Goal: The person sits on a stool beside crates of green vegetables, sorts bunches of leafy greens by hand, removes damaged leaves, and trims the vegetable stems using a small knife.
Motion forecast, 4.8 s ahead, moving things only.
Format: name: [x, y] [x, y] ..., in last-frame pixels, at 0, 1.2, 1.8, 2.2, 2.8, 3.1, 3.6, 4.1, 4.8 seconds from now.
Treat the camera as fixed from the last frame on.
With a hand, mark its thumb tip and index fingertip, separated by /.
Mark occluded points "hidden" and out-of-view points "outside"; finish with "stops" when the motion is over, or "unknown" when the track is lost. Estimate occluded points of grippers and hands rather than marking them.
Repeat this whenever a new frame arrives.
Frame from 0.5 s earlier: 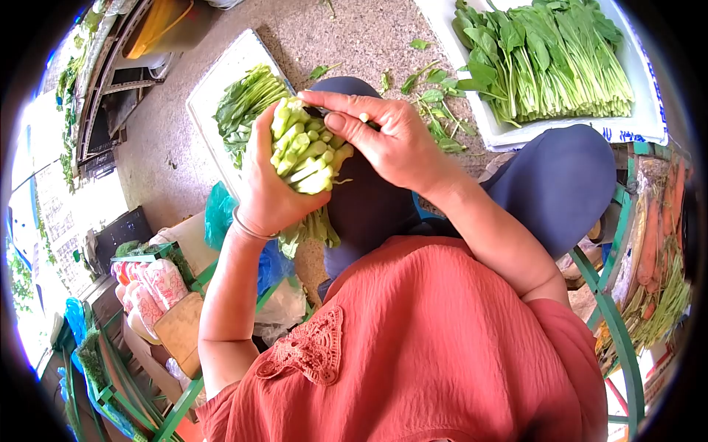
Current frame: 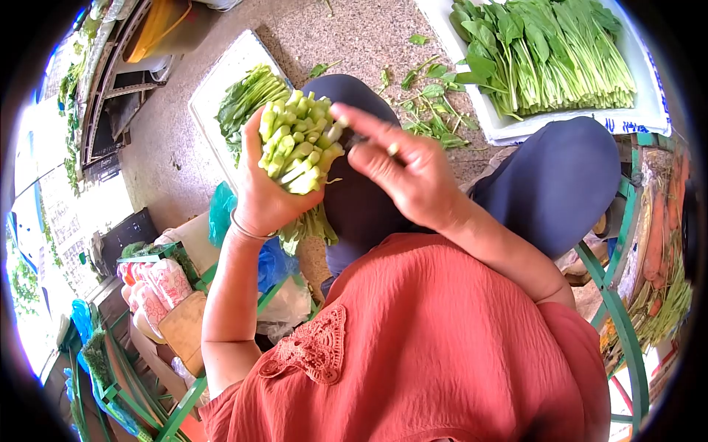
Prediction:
bunch of leafy greens: [297, 157] [301, 166] [302, 161] [298, 161] [300, 157] [300, 156] [282, 167] [267, 173] [212, 174]
small knife with teal handle: [363, 144] [327, 204] [362, 208] [401, 141] [352, 139] [463, 58] [352, 87] [487, 70] [258, 118]
left hand: [322, 174]/[272, 106] [339, 158]/[287, 104] [331, 174]/[269, 109] [324, 173]/[266, 109] [327, 171]/[269, 105] [328, 169]/[273, 99] [313, 181]/[251, 120] [311, 177]/[257, 116] [242, 161]/[193, 126]
right hand: [356, 156]/[340, 112] [335, 195]/[327, 149] [357, 198]/[362, 145] [398, 137]/[400, 104] [350, 144]/[335, 117] [449, 59]/[443, 36] [353, 94]/[358, 64] [455, 61]/[490, 33] [184, 123]/[222, 121]

